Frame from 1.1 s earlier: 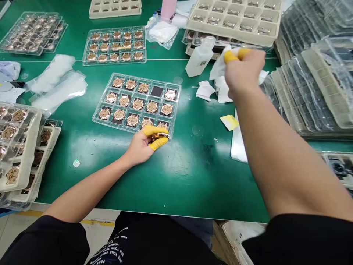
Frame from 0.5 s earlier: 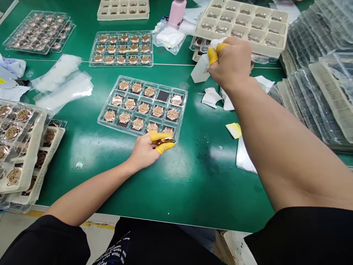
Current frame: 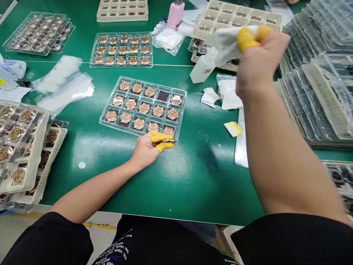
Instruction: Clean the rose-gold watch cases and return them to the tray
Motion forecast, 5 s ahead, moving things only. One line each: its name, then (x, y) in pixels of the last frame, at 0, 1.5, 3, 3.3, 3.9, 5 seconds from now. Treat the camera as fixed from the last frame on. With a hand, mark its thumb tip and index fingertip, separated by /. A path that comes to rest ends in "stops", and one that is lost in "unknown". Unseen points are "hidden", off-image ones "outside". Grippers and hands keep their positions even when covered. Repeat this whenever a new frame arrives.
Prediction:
white wiping cloth: (226, 44) (176, 136) (188, 134) (173, 137) (167, 139) (183, 139)
rose-gold watch case: (167, 141) (171, 143) (163, 139) (166, 143) (160, 145) (165, 136)
left hand: (173, 145)/(174, 139) (174, 148)/(172, 141) (169, 143)/(168, 136) (170, 146)/(170, 139) (173, 151)/(169, 145) (170, 144)/(168, 135)
right hand: (233, 45)/(227, 54) (182, 147)/(171, 144) (191, 136)/(186, 135) (183, 144)/(173, 142) (178, 148)/(166, 144) (185, 142)/(182, 138)

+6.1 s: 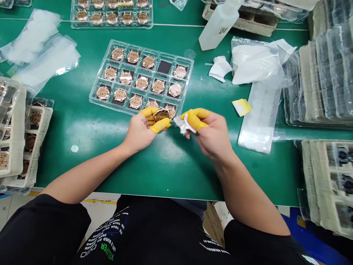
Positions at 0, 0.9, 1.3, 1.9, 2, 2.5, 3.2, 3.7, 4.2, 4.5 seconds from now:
white wiping cloth: (183, 124) (220, 89) (212, 101) (203, 109) (205, 111) (198, 111) (176, 114) (185, 113) (177, 115) (179, 114)
rose-gold watch case: (162, 116) (162, 78) (164, 65) stops
rose-gold watch case: (148, 62) (148, 62) (148, 62) (148, 63) (148, 63) (172, 109) (170, 125) (169, 108) (171, 124) (171, 120)
left hand: (171, 122)/(166, 116) (169, 84)/(164, 76) (165, 63)/(156, 50) (156, 64)/(147, 52) (155, 62)/(147, 51) (181, 113)/(170, 110) (174, 127)/(176, 122) (177, 115)/(167, 109) (170, 128)/(174, 126) (171, 126)/(173, 120)
right hand: (183, 117)/(185, 123) (229, 93)/(229, 87) (222, 97)/(224, 89) (211, 107)/(209, 98) (212, 107)/(209, 99) (209, 105)/(208, 98) (185, 126)/(172, 121) (189, 113)/(185, 115) (186, 125)/(171, 120) (183, 120)/(175, 117)

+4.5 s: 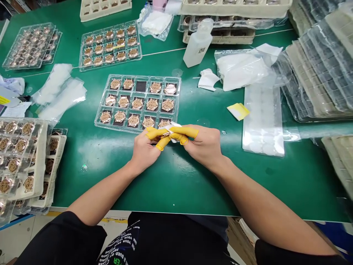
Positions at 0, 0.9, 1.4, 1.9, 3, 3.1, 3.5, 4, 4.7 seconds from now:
white wiping cloth: (173, 128) (171, 131) (173, 126) (170, 126) (193, 116) (185, 124) (171, 129) (195, 119) (175, 135)
rose-gold watch case: (165, 135) (164, 135) (168, 134) (164, 136) (155, 125) (161, 130) (165, 140) (159, 130) (169, 142)
left hand: (168, 140)/(169, 134) (169, 140)/(168, 133) (170, 138)/(168, 132) (170, 138)/(167, 133) (164, 129)/(154, 123) (168, 133)/(159, 126) (174, 144)/(172, 137) (170, 131)/(159, 126) (182, 147)/(174, 143)
right hand: (178, 134)/(169, 132) (175, 135)/(167, 131) (186, 131)/(174, 129) (183, 137)/(168, 132) (193, 122)/(189, 117) (187, 126)/(186, 118) (174, 137)/(169, 134) (193, 115)/(192, 115) (177, 122)/(178, 130)

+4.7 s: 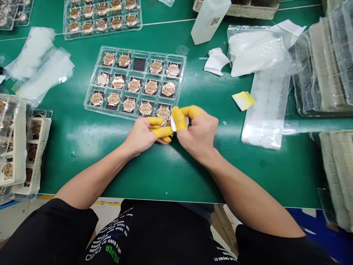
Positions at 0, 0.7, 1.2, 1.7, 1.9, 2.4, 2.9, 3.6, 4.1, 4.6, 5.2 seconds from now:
white wiping cloth: (174, 123) (168, 122) (170, 122) (170, 124) (167, 127) (204, 108) (206, 114) (194, 114) (174, 124) (179, 128) (179, 113)
rose-gold watch case: (167, 130) (163, 129) (161, 125) (159, 118) (149, 106) (137, 66) stops
rose-gold watch case: (124, 60) (124, 60) (124, 60) (124, 60) (124, 60) hidden hidden (176, 126) (163, 131) (168, 122) (167, 119)
left hand: (181, 136)/(171, 132) (179, 132)/(171, 130) (176, 132)/(168, 125) (169, 121)/(161, 114) (156, 110)/(152, 104) (143, 66)/(135, 54) unknown
right hand: (176, 108)/(176, 118) (166, 117)/(169, 121) (167, 120)/(169, 118) (169, 123)/(167, 123) (169, 125)/(166, 124) (208, 100)/(216, 91) (202, 109)/(206, 98) (200, 107)/(199, 97) (183, 126)/(173, 126) (181, 120)/(179, 124) (181, 119)/(176, 116)

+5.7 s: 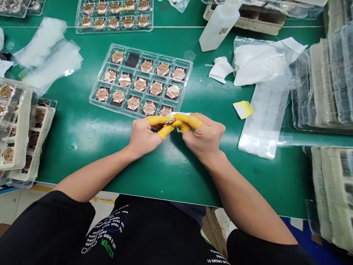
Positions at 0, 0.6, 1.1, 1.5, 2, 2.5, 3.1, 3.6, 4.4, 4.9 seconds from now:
white wiping cloth: (180, 116) (173, 127) (175, 125) (180, 119) (176, 122) (173, 125) (210, 107) (197, 111) (191, 114) (172, 121)
rose-gold watch case: (169, 123) (166, 119) (167, 121) (160, 112) (168, 120) (166, 115) (128, 59) (130, 63) stops
rose-gold watch case: (117, 57) (117, 57) (117, 57) (117, 57) (117, 57) (117, 57) (115, 58) (113, 58) (170, 121) (162, 129)
left hand: (172, 129)/(174, 121) (178, 127)/(171, 119) (176, 128)/(173, 117) (172, 117)/(164, 109) (174, 128)/(172, 119) (178, 130)/(172, 119) (135, 58)/(128, 53) (129, 57)/(109, 48) (180, 130)/(171, 120) (166, 130)/(172, 131)
right hand: (182, 123)/(173, 119) (178, 123)/(178, 117) (184, 120)/(175, 117) (186, 118)/(181, 117) (184, 121)/(173, 118) (176, 114)/(175, 116) (219, 103)/(216, 99) (210, 103)/(204, 101) (194, 113)/(192, 105) (182, 126)/(170, 125)

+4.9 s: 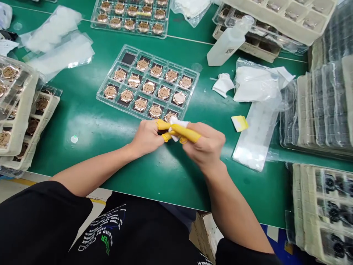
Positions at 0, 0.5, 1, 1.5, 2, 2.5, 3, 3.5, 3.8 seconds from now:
white wiping cloth: (178, 125) (182, 123) (180, 126) (178, 124) (179, 132) (184, 121) (199, 117) (179, 130) (185, 120)
rose-gold watch case: (168, 132) (170, 117) (173, 127) (170, 129) (175, 124) (175, 127) (177, 127) (174, 133) (173, 127)
left hand: (170, 133)/(175, 134) (179, 125)/(174, 116) (171, 131)/(177, 126) (170, 132)/(174, 127) (178, 130)/(173, 122) (183, 136)/(175, 126) (183, 131)/(176, 124) (182, 142)/(177, 130) (177, 136)/(176, 122)
right hand: (186, 131)/(175, 128) (191, 124)/(184, 122) (191, 130)/(178, 125) (184, 132)/(173, 128) (184, 127)/(176, 125) (183, 128)/(177, 123) (206, 109)/(201, 110) (174, 132)/(173, 128) (186, 122)/(183, 120)

